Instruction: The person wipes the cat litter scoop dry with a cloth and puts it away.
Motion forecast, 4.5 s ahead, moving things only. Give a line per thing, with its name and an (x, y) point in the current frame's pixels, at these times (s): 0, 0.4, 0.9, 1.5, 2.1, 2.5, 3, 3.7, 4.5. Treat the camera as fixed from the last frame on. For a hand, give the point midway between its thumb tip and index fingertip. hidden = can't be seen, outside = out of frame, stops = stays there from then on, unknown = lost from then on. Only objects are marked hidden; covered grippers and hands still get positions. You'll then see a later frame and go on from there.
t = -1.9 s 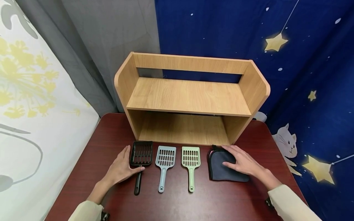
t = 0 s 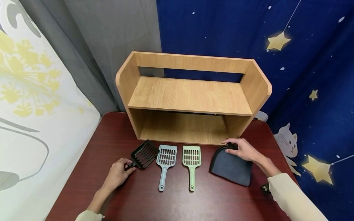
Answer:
black litter scoop: (142, 158) (140, 156) (152, 145) (173, 143) (190, 149) (195, 153) (186, 149) (193, 153) (183, 144)
dark gray folded cloth: (231, 165) (235, 165) (228, 159) (219, 144) (206, 135) (197, 135) (206, 136) (191, 134) (214, 142)
left hand: (129, 167) (126, 162) (138, 150) (158, 145) (174, 149) (179, 151) (171, 149) (177, 152) (167, 147)
right hand: (221, 148) (229, 148) (228, 147) (222, 138) (211, 131) (201, 133) (210, 134) (195, 133) (218, 131)

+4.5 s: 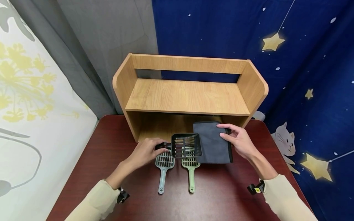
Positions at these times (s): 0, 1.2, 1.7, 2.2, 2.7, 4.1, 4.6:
black litter scoop: (181, 145) (186, 139) (187, 139) (191, 138) (184, 142) (186, 147) (187, 146)
dark gray folded cloth: (213, 142) (193, 151) (203, 144) (186, 148) (210, 142) (194, 145) (205, 144)
left hand: (165, 148) (170, 142) (171, 142) (175, 141) (168, 144) (176, 147) (173, 146)
right hand: (216, 131) (203, 133) (208, 128) (200, 132) (217, 129) (182, 138) (196, 136)

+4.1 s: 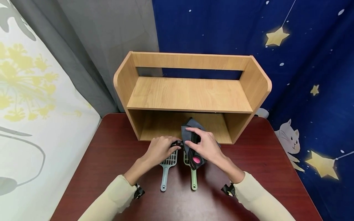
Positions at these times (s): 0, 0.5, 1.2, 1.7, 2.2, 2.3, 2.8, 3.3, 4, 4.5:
black litter scoop: (188, 145) (189, 144) (189, 145) (190, 145) (185, 144) (184, 143) (184, 136) (192, 129) (184, 132) (192, 129)
dark gray folded cloth: (195, 143) (207, 142) (196, 142) (205, 142) (214, 145) (218, 146) (209, 149) (192, 149) (209, 141) (190, 150)
left hand: (177, 145) (174, 145) (179, 145) (175, 146) (170, 145) (168, 144) (169, 139) (176, 137) (169, 137) (175, 137)
right hand: (183, 136) (198, 135) (185, 135) (196, 137) (212, 134) (214, 134) (208, 142) (183, 149) (208, 136) (180, 151)

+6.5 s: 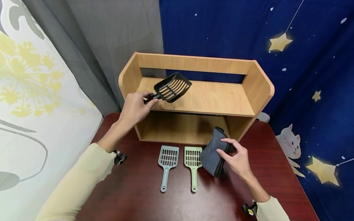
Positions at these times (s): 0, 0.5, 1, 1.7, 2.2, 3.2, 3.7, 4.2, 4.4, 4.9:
black litter scoop: (168, 90) (164, 85) (160, 88) (157, 84) stops
left hand: (152, 99) (149, 92) (148, 94) (150, 93) (151, 90) (170, 125) (166, 149) (162, 162) (162, 163) (157, 165)

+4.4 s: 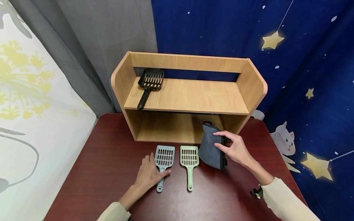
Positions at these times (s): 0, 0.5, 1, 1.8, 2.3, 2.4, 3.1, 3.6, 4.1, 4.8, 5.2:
light blue litter scoop: (164, 162) (164, 161) (162, 161) (169, 149) (186, 151) (188, 152) (186, 154) (189, 154) (194, 157) (184, 147) (184, 142)
dark gray folded cloth: (212, 146) (212, 147) (213, 148) (211, 144) (201, 139) (200, 139) (201, 140) (199, 139) (194, 138) (212, 143) (208, 144)
left hand: (157, 163) (153, 165) (150, 167) (156, 151) (172, 151) (174, 151) (174, 152) (176, 152) (180, 153) (170, 147) (170, 144)
right hand: (211, 141) (212, 141) (212, 141) (210, 137) (202, 135) (200, 135) (202, 139) (199, 137) (195, 138) (212, 132) (211, 130)

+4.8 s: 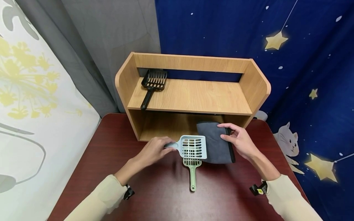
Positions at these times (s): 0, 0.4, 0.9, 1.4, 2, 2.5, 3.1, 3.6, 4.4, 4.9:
light blue litter scoop: (188, 147) (188, 142) (195, 140) (191, 141) (192, 140) (193, 140) (187, 140) (182, 142) (185, 145) (188, 143)
dark gray folded cloth: (216, 143) (211, 144) (195, 150) (201, 150) (200, 149) (206, 146) (214, 143) (217, 140) (198, 144) (202, 143)
left hand: (173, 147) (173, 144) (180, 143) (177, 144) (178, 143) (179, 143) (172, 143) (168, 144) (179, 144) (176, 143)
right hand: (216, 132) (215, 130) (205, 134) stops

